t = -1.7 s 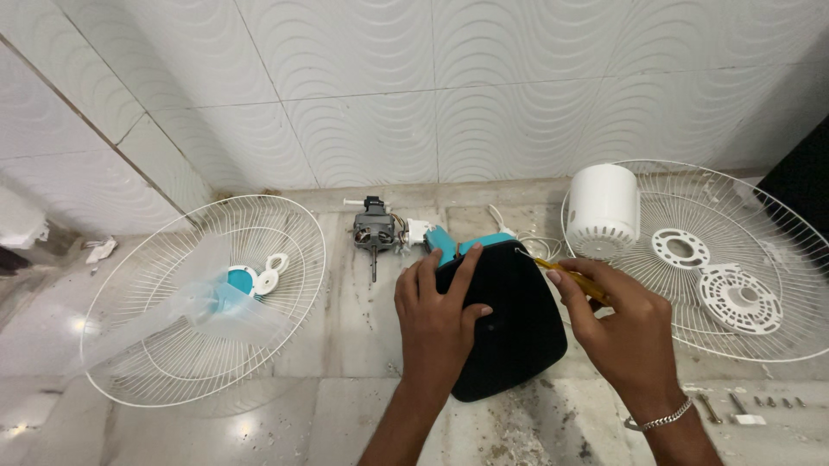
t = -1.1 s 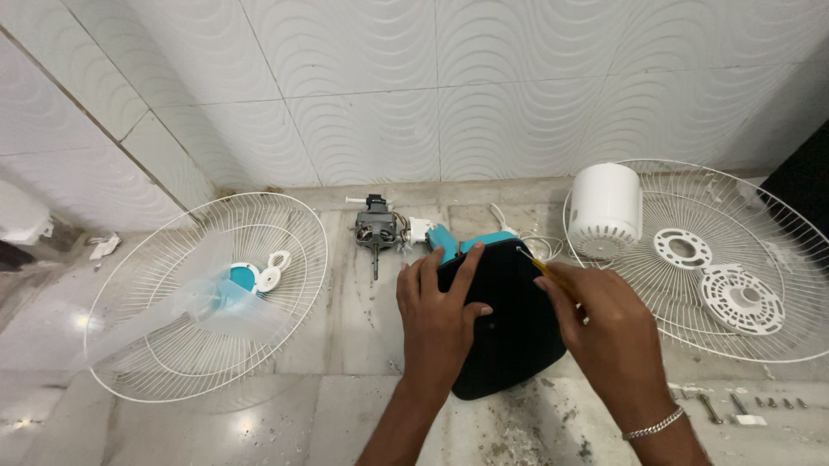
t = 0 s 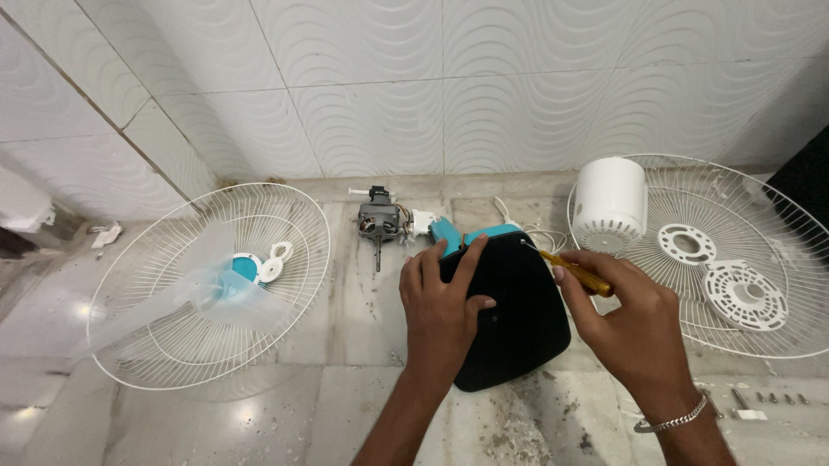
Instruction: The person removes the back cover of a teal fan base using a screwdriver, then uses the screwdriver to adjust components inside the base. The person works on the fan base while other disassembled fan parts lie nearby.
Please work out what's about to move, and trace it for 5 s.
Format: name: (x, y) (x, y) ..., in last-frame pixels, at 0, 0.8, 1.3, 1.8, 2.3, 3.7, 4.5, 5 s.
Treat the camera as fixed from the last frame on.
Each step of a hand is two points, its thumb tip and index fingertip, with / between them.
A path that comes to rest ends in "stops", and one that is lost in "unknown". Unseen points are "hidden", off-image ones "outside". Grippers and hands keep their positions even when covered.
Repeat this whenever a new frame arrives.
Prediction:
yellow-handled screwdriver: (570, 268) (557, 263) (593, 260) (575, 268) (576, 267) (591, 258) (576, 267) (575, 267)
right hand: (560, 279)/(567, 255) (579, 281)/(553, 252) (583, 264)/(589, 248) (564, 272)/(568, 255) (566, 271)/(570, 256) (579, 265)/(589, 246) (566, 270)/(571, 256) (562, 270)/(568, 253)

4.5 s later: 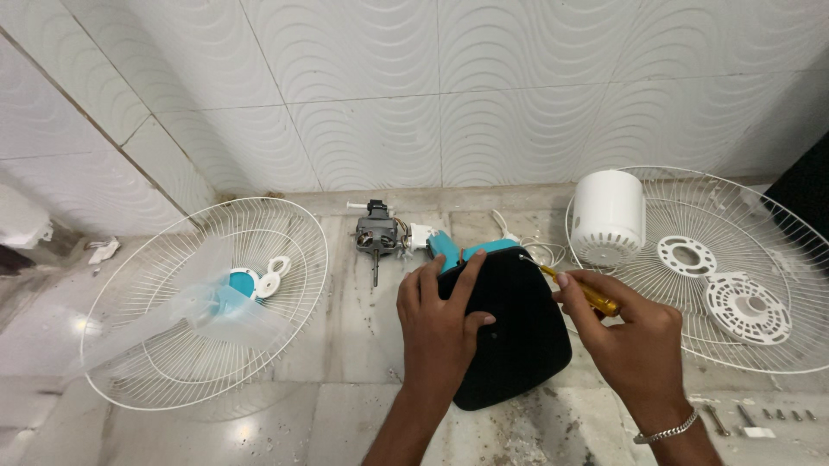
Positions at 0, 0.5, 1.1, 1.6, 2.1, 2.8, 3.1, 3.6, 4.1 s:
yellow-handled screwdriver: (574, 286) (573, 286) (568, 283) (575, 287) (572, 288) (552, 282) (555, 285) (594, 282) (584, 278)
left hand: (494, 317)/(480, 256) (493, 318)/(481, 256) (494, 318)/(480, 257) (493, 318)/(481, 256) (493, 321)/(480, 258) (493, 317)/(480, 256) (487, 314)/(473, 255) (481, 314)/(465, 258) (483, 325)/(452, 258)
right hand: (564, 288)/(569, 274) (560, 289)/(566, 271) (570, 301)/(562, 273) (564, 286)/(568, 272) (560, 290)/(565, 276) (564, 302)/(552, 274) (559, 304)/(549, 278) (584, 289)/(595, 274) (577, 291)/(587, 265)

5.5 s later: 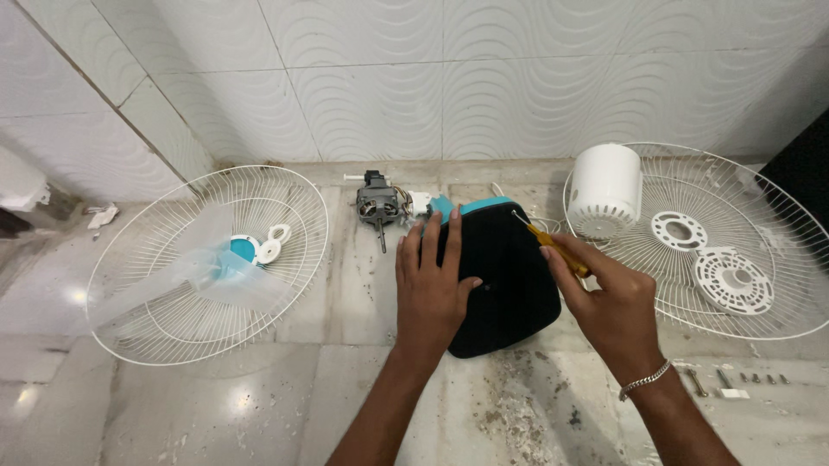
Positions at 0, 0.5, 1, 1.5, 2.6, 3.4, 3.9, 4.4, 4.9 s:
yellow-handled screwdriver: (551, 243) (537, 238) (590, 231) (576, 294) (553, 393) stops
small silver screw: (514, 212) (514, 212) (514, 212) (514, 212) (514, 212) hidden hidden (549, 235) (660, 320)
right hand: (546, 259)/(553, 234) (568, 271)/(532, 239) (580, 252)/(590, 219) (574, 303)/(590, 292) (542, 265)/(552, 258) (512, 215)/(523, 214) (515, 225)/(520, 215) (551, 251)/(556, 233) (665, 336)/(667, 322)

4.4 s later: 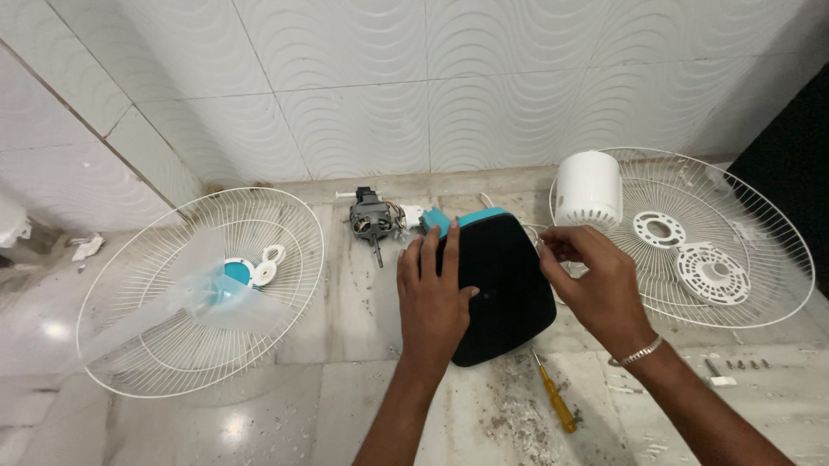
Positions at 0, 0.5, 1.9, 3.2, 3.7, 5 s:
small silver screw: (539, 238) (645, 312) hidden hidden hidden hidden
left hand: (478, 290)/(454, 225) (475, 288)/(450, 224) (476, 291)/(448, 227) (475, 290)/(447, 227) (476, 290)/(448, 226) (466, 294)/(410, 261)
right hand: (541, 254)/(545, 237) (651, 328)/(652, 314) (644, 370)/(649, 368) (645, 370)/(646, 365) (640, 368)/(646, 366) (537, 303)/(555, 269)

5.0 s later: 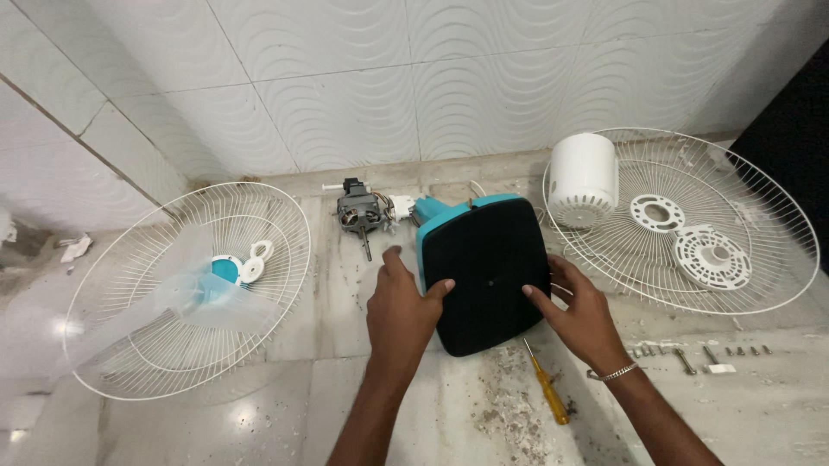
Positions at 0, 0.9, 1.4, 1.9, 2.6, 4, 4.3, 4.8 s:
black base cover: (487, 276) (471, 266) (473, 271) (498, 265) (537, 304) (749, 217) (739, 208) (697, 188)
left hand: (452, 285)/(395, 253) (425, 270)/(407, 263) (424, 270)/(409, 275) (436, 264)/(423, 268) (446, 270)/(465, 286) (430, 258)/(400, 229) (448, 258)/(408, 216) (454, 268)/(413, 223)
right hand: (527, 291)/(546, 255) (520, 298)/(531, 261) (522, 298)/(534, 269) (573, 267)/(572, 258) (576, 361)/(560, 341) (800, 266)/(792, 264) (773, 235)/(782, 240) (763, 211)/(768, 214)

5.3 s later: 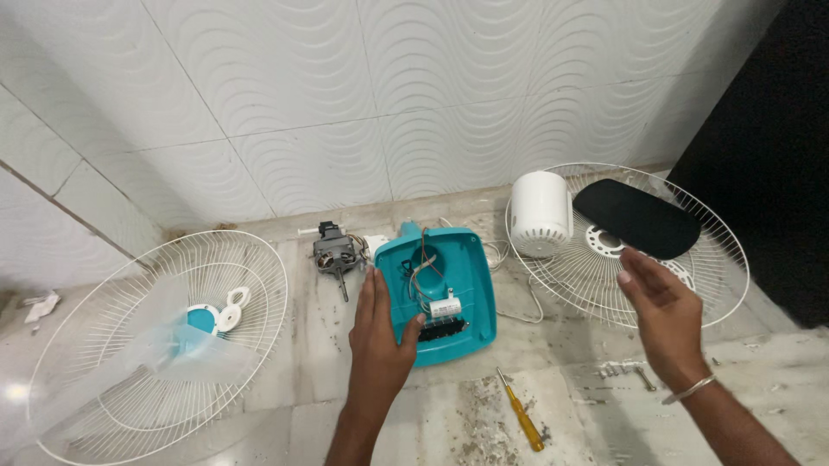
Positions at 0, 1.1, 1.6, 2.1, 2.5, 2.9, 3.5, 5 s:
yellow-handled screwdriver: (519, 410) (519, 410) (519, 410) (519, 410) (516, 407) (513, 353) (507, 292) (473, 368)
left hand: (420, 316)/(376, 269) (412, 348)/(378, 311) (406, 348)/(383, 302) (399, 349)/(372, 311) (409, 358)/(367, 308) (409, 364)/(368, 316) (401, 364)/(385, 321) (405, 361)/(392, 328)
right hand: (622, 280)/(630, 255) (523, 352)/(520, 329) (513, 358)/(509, 344) (506, 378)/(504, 356) (513, 428)/(515, 390) (511, 366)/(514, 351) (515, 298)/(505, 293) (473, 381)/(474, 364)

